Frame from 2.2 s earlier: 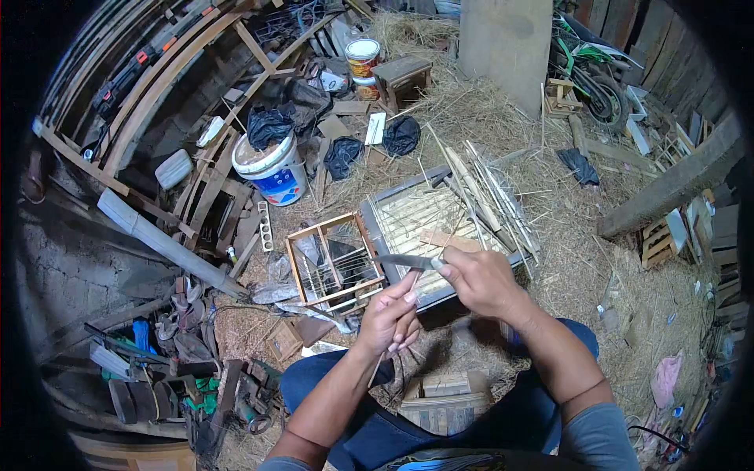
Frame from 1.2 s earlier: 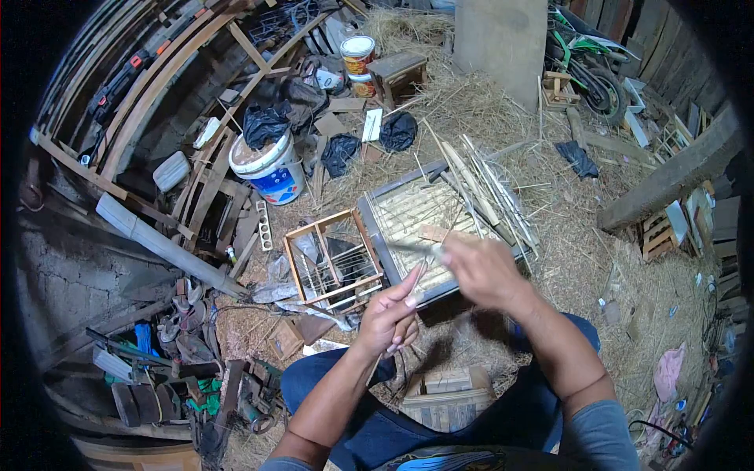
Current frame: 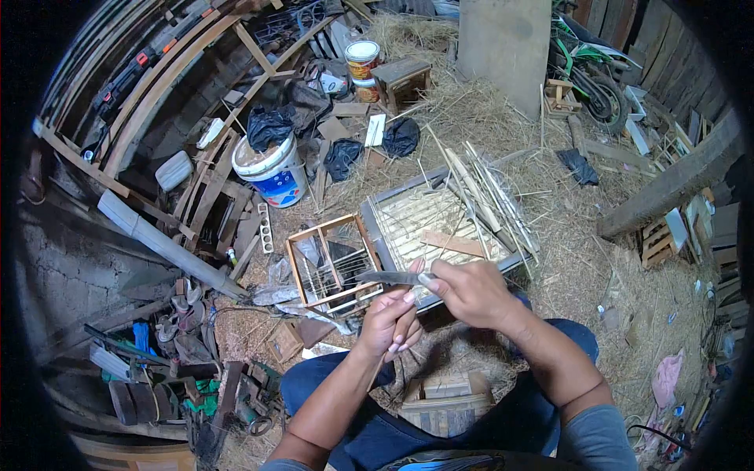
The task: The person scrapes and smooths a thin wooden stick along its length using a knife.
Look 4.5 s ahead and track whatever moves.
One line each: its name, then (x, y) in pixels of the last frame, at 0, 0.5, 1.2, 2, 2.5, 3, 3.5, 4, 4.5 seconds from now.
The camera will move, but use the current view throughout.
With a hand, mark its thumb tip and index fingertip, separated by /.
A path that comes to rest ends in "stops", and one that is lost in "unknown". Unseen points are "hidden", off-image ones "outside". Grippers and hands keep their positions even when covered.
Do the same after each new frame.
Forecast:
metal knife with dark handle: (412, 278) (422, 265) (427, 261) (434, 252) (410, 287) (415, 280) (431, 254) (473, 221) (417, 274)
thin wooden stick: (411, 291) (410, 294) (403, 298) (415, 294) (406, 300) (412, 297) (419, 293) (434, 297) (410, 298)
left hand: (408, 292)/(423, 271) (411, 290)/(425, 267) (401, 300)/(416, 270) (413, 292)/(425, 267) (403, 294)/(417, 268) (410, 299)/(424, 274) (422, 301)/(427, 274) (432, 308)/(438, 284) (412, 293)/(421, 273)
right hand: (432, 278)/(439, 276) (442, 268)/(452, 267) (437, 262)/(446, 261) (440, 262)/(451, 269) (431, 288)/(444, 290) (431, 283)/(445, 280) (440, 268)/(438, 246) (457, 240)/(458, 255) (435, 278)/(449, 277)

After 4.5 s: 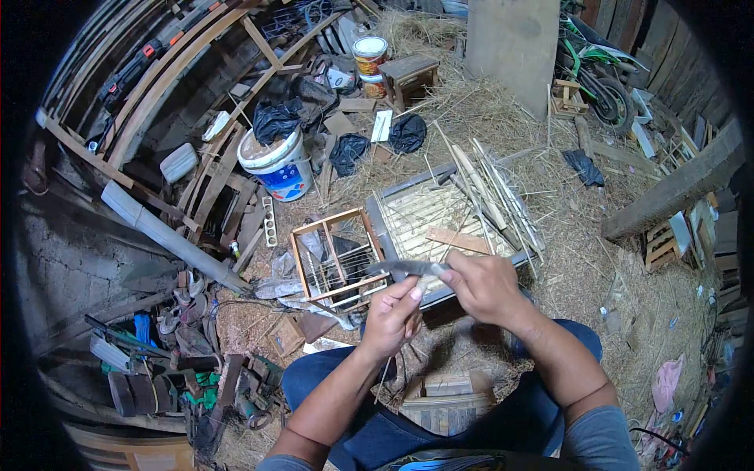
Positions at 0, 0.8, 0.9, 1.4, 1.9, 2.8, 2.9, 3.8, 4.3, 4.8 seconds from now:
metal knife with dark handle: (424, 268) (440, 241) (417, 278) (432, 251) (443, 236) (452, 235) (455, 228) (553, 178) (505, 211) (423, 272)
thin wooden stick: (416, 292) (419, 291) (416, 292) (410, 292) (415, 294) (413, 294) (413, 295) (454, 298) (447, 273) (420, 278)
left hand: (419, 288)/(427, 268) (417, 291)/(432, 269) (414, 290)/(431, 272) (409, 287)/(427, 268) (416, 293)/(427, 262) (413, 295)/(427, 264) (413, 297)/(428, 267) (442, 310)/(459, 309) (439, 301)/(441, 277) (420, 292)/(424, 270)
right hand: (442, 272)/(456, 272) (453, 245)/(462, 252) (432, 279)/(447, 281) (442, 267)/(457, 268) (456, 238)/(468, 249) (463, 242)/(473, 244) (465, 233)/(474, 234) (530, 180)/(530, 195) (494, 209)/(490, 221) (447, 268)/(457, 270)

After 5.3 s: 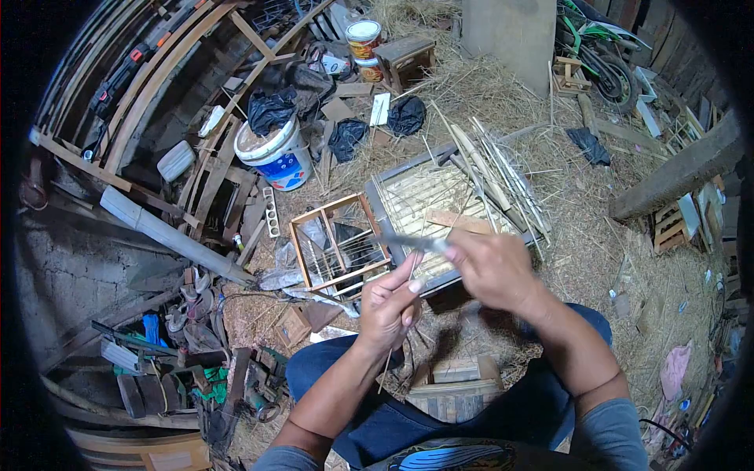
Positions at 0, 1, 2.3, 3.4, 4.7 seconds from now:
metal knife with dark handle: (429, 245) (423, 243) (471, 207) (464, 220) (425, 250)
thin wooden stick: (415, 271) (408, 278) (431, 272) (419, 268) (409, 280)
left hand: (419, 283)/(423, 256) (417, 289)/(421, 259) (425, 287)/(434, 267) (411, 283)/(423, 257) (408, 285)/(422, 262)
right hand: (443, 253)/(453, 250) (441, 253)/(451, 252) (453, 209)/(459, 220) (448, 219)/(446, 219) (444, 247)/(447, 244)

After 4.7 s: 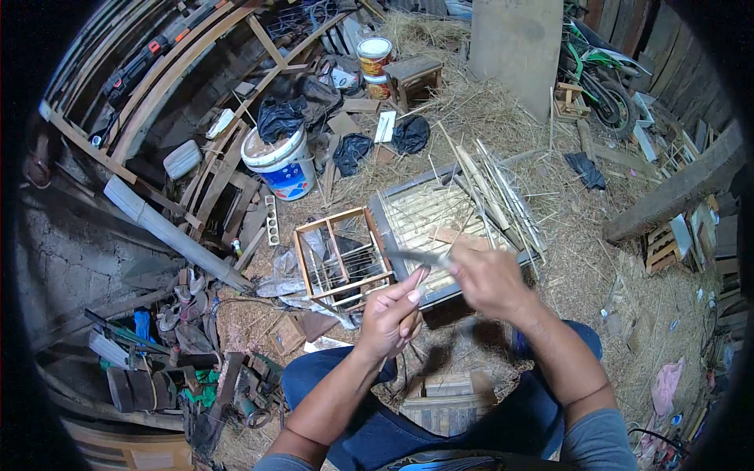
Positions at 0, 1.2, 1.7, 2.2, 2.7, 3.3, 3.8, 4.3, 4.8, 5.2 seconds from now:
metal knife with dark handle: (435, 260) (414, 283) (424, 270) (423, 267) (430, 263) (461, 219) (427, 270) (444, 243) (449, 230) (440, 255)
thin wooden stick: (418, 287) (423, 288) (426, 288) (423, 285) (419, 282) (441, 277) (427, 279) stops
left hand: (417, 292)/(431, 271) (424, 294)/(425, 271) (428, 294)/(429, 276) (425, 294)/(427, 270) (420, 289)/(431, 267) (433, 302)/(440, 273) (428, 285)/(436, 261) (421, 283)/(430, 258) stops
right hand: (453, 258)/(454, 255) (435, 280)/(448, 281) (438, 273)/(454, 271) (438, 270)/(444, 266) (447, 262)/(458, 265) (468, 220)/(453, 219) (444, 277)/(452, 274) (457, 248)/(456, 242) (461, 239)/(469, 244) (454, 254)/(463, 253)

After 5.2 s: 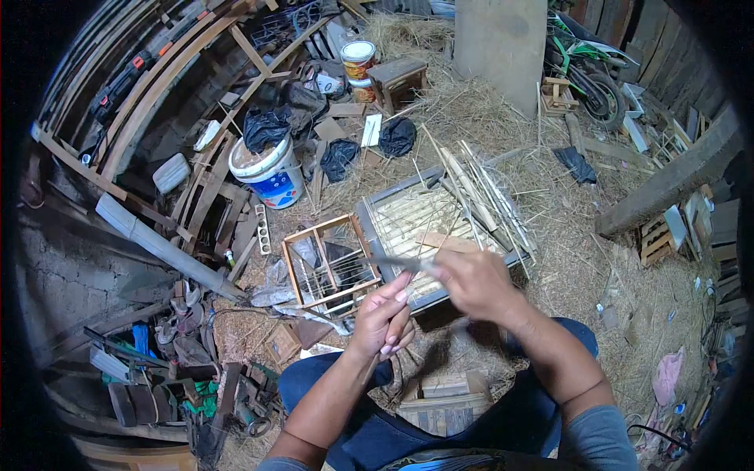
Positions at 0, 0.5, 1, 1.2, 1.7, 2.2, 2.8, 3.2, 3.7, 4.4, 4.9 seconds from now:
metal knife with dark handle: (419, 265) (409, 268) (417, 264) (403, 279) (477, 210) (418, 259) (411, 266) (436, 250) (403, 286) (419, 256) (430, 238)
thin wooden stick: (405, 288) (405, 288) (407, 291) (410, 290) (430, 282) (403, 286) (404, 287) (408, 283) (405, 287) stops
left hand: (403, 292)/(417, 266) (404, 291)/(419, 282) (405, 297)/(415, 272) (411, 299)/(418, 272) (422, 303)/(430, 279) (398, 292)/(413, 269) (399, 291)/(417, 272) (407, 289)/(415, 267) (404, 291)/(414, 274) (407, 297)/(411, 265) (403, 296)/(414, 266)
right hand: (434, 264)/(443, 262) (428, 272)/(441, 273) (430, 271)/(437, 272) (424, 281)/(432, 277) (456, 217)/(453, 234) (427, 270)/(441, 275) (428, 270)/(441, 271) (438, 253)/(444, 262) (423, 280)/(438, 278) (432, 260)/(441, 258) (441, 247)/(455, 251)

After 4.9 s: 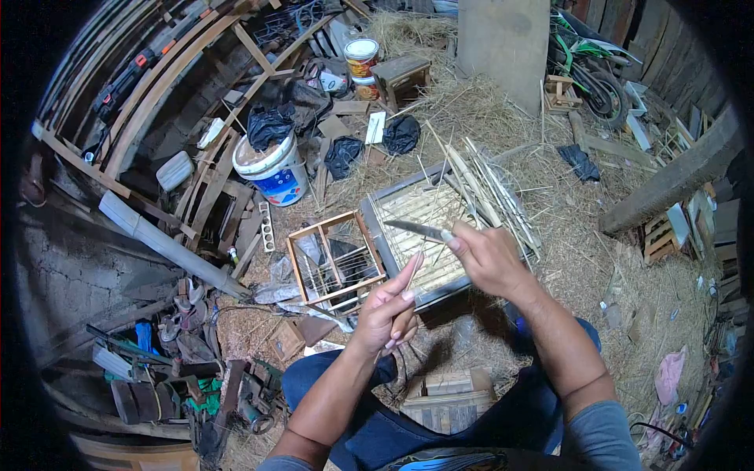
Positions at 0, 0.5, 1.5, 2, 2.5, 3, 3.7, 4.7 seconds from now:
metal knife with dark handle: (436, 233) (421, 262) (452, 226) (473, 218) (440, 246) (453, 226) (427, 267) (457, 239)
thin wooden stick: (410, 283) (409, 283) (412, 280) (433, 275) (423, 269) (425, 274) (429, 268) (434, 267)
left hand: (410, 290)/(420, 260) (403, 287)/(424, 264) (401, 285)/(422, 255) (426, 289)/(436, 270) (421, 275)/(431, 261) (420, 284)/(435, 262) (428, 275)/(437, 257) (434, 274)/(444, 257)
right hand: (447, 242)/(461, 246) (439, 263)/(455, 264) (452, 242)/(463, 248) (463, 217)/(458, 228) (450, 250)/(460, 253) (462, 235)/(472, 239) (446, 274)/(448, 268) (473, 246)/(476, 245)

